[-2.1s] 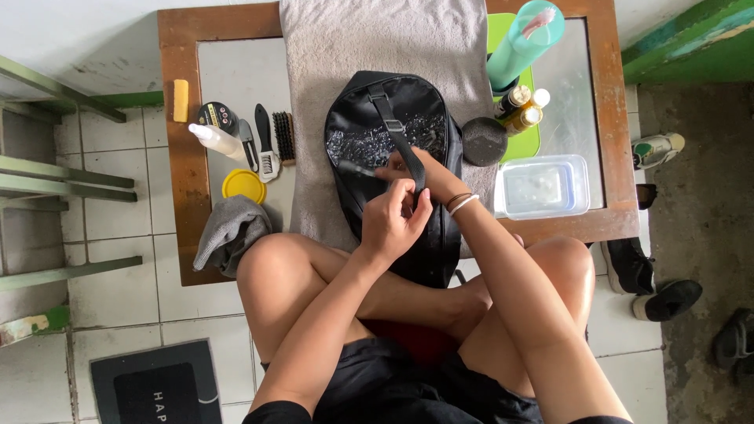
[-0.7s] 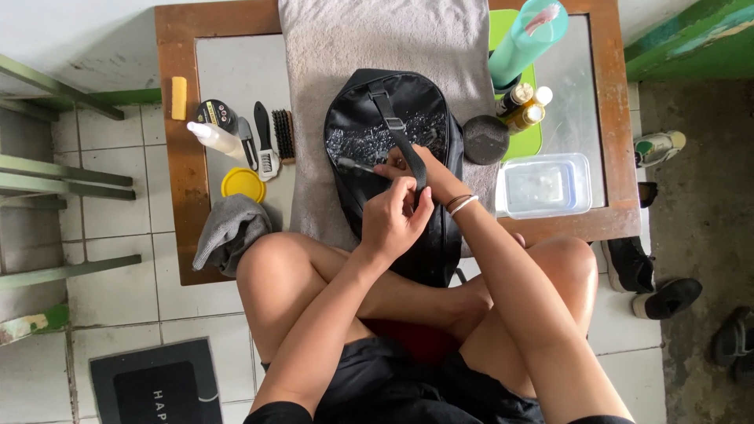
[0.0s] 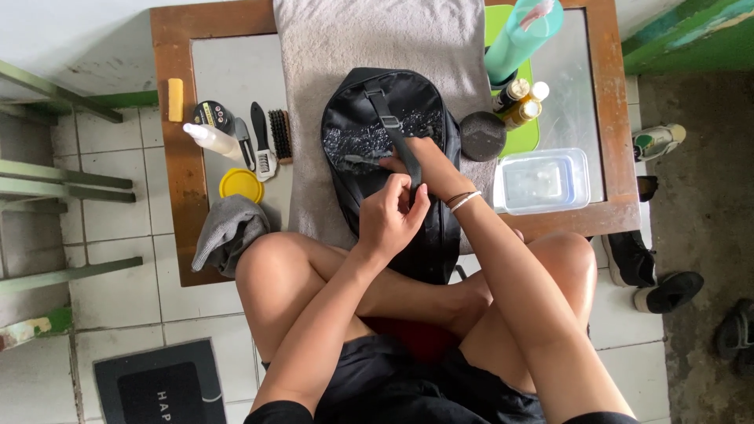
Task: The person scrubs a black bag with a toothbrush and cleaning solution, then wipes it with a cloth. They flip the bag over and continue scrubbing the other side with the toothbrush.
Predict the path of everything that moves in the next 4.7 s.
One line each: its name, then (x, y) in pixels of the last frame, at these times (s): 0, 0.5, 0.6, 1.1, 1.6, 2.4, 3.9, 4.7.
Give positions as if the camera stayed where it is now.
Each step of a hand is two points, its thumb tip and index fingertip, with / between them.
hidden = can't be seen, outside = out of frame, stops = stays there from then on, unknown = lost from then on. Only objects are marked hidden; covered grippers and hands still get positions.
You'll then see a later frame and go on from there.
toothbrush: (369, 161) (367, 155) (364, 159) (361, 146) (357, 150) (371, 156) (392, 139) (382, 149)
left hand: (424, 187)/(413, 191) (425, 185)/(414, 190) (424, 185)/(413, 190) (424, 186)/(413, 191) (422, 185)/(411, 192) (422, 184)/(411, 192) (345, 169)/(341, 177) (347, 169)/(343, 179)
right hand: (377, 166)/(399, 173) (375, 159)/(396, 165) (374, 164)/(390, 169) (370, 151)/(388, 163) (366, 154)/(387, 161) (383, 159)/(398, 161) (408, 144)/(425, 148) (394, 149)/(404, 152)

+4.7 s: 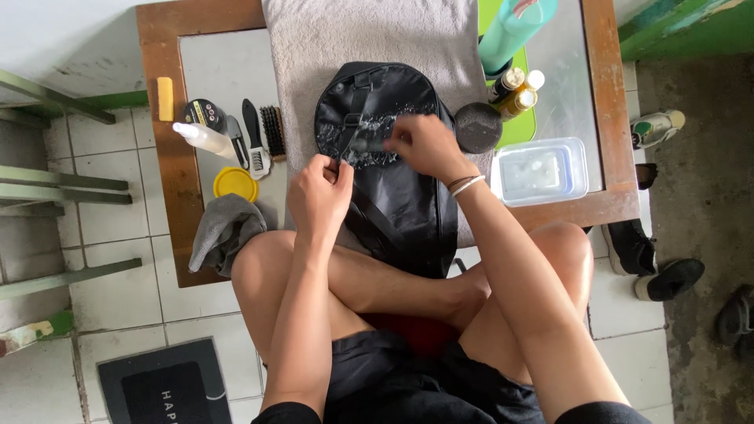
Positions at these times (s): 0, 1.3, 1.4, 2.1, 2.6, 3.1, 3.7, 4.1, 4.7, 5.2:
toothbrush: (377, 145) (400, 137) (399, 147) (421, 128) (430, 128) (439, 137) (432, 127) (430, 127) (411, 146) (431, 123)
right hand: (389, 145)/(399, 148) (413, 139)/(430, 141) (414, 147)/(429, 149) (432, 132)/(449, 139) (442, 133)/(458, 138) (450, 137)/(461, 141) (442, 131)/(454, 136) (445, 133)/(457, 140) (424, 149)/(437, 152) (443, 129)/(459, 137)

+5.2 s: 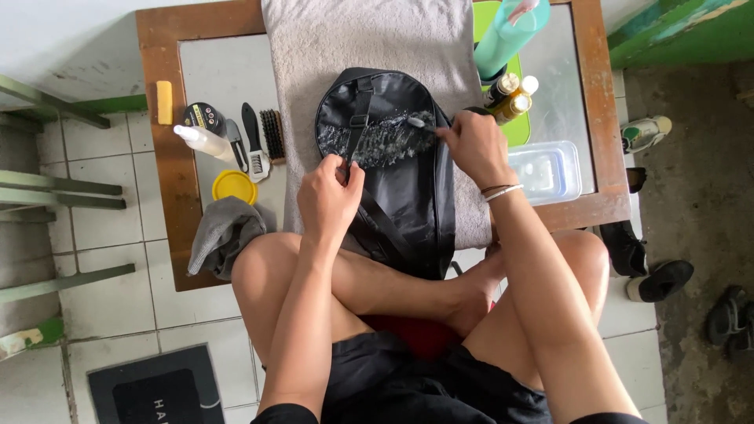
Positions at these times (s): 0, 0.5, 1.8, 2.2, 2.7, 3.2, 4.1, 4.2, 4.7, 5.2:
toothbrush: (429, 127) (430, 144) (588, 20) outside (557, 23) (473, 98) (407, 144) (405, 142) (383, 150) (387, 136)
left hand: (353, 166)/(347, 175) (355, 164)/(349, 174) (337, 182)/(324, 186) (338, 175)/(326, 183) (336, 172)/(326, 180) (338, 178)/(331, 178) stops
right hand: (440, 133)/(456, 140) (441, 144)/(457, 153) (606, 43)/(607, 29) (564, 3)/(555, 7) (574, 25)/(571, 29) (489, 124)/(483, 121) (424, 158)/(415, 153) (421, 159)/(411, 152) (404, 160)/(396, 158) (401, 150)/(395, 144)

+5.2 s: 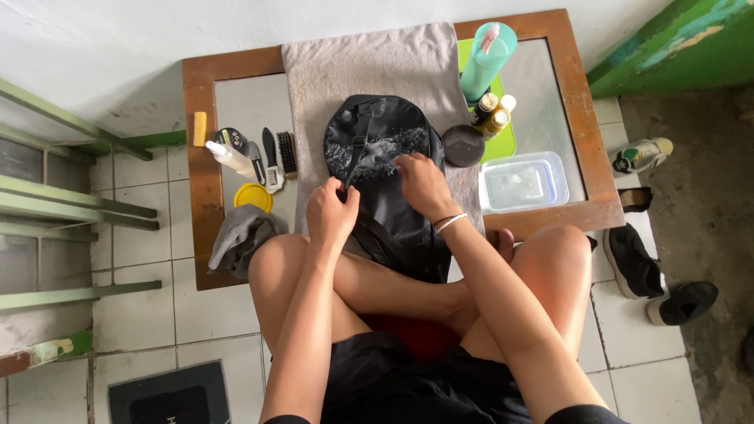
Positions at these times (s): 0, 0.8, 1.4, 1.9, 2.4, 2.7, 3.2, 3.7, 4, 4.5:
toothbrush: (389, 158) (374, 161) (359, 162) (355, 159) (358, 157) (362, 158) (365, 173) (377, 169) (391, 156) (398, 151)
left hand: (352, 189)/(344, 193) (361, 198)/(350, 205) (367, 201)/(356, 213) (369, 205)/(359, 215) (357, 202)/(350, 212) (356, 201)/(352, 210) stops
right hand: (401, 168)/(396, 165) (389, 167)/(382, 165) (373, 171)/(368, 170) (377, 168)/(374, 173) (378, 166)/(373, 168) (381, 166)/(375, 168) (382, 179)/(380, 180) (393, 174)/(390, 175) (410, 163)/(403, 166) (416, 161)/(411, 163)

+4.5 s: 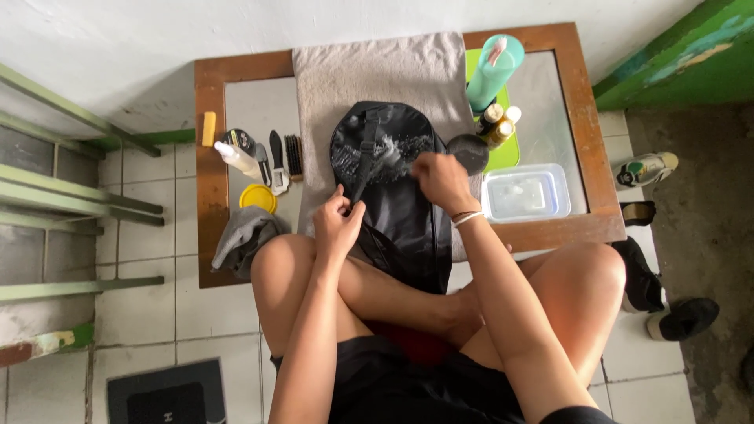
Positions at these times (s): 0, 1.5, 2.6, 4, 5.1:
toothbrush: (403, 161) (432, 162) (430, 152) (520, 67) (420, 163)
right hand: (421, 172)/(415, 174) (450, 167)/(451, 169) (444, 163)/(448, 164) (538, 69)/(538, 68) (430, 189)/(426, 174)

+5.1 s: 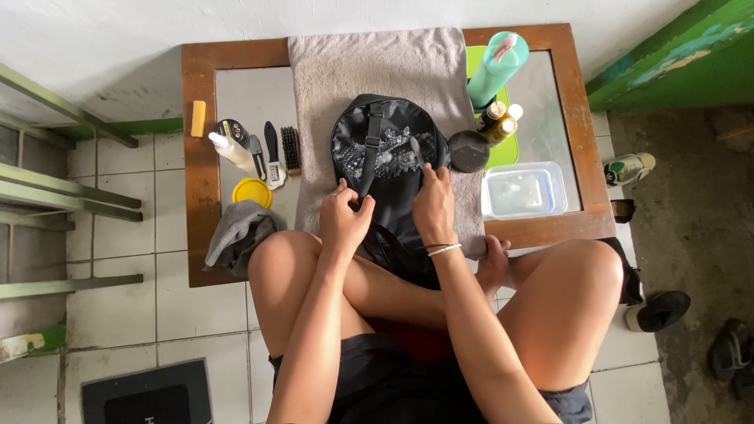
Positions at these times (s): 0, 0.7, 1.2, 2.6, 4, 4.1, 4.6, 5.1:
toothbrush: (419, 157) (380, 175) (426, 172) (393, 173) (357, 157) (370, 154) (395, 159) (425, 161)
right hand: (429, 183)/(425, 167) (391, 187)/(383, 183) (434, 196)/(427, 190) (403, 194)/(399, 193) (374, 179)/(368, 175) (386, 173)/(378, 170) (402, 171)/(399, 174) (435, 181)/(429, 177)

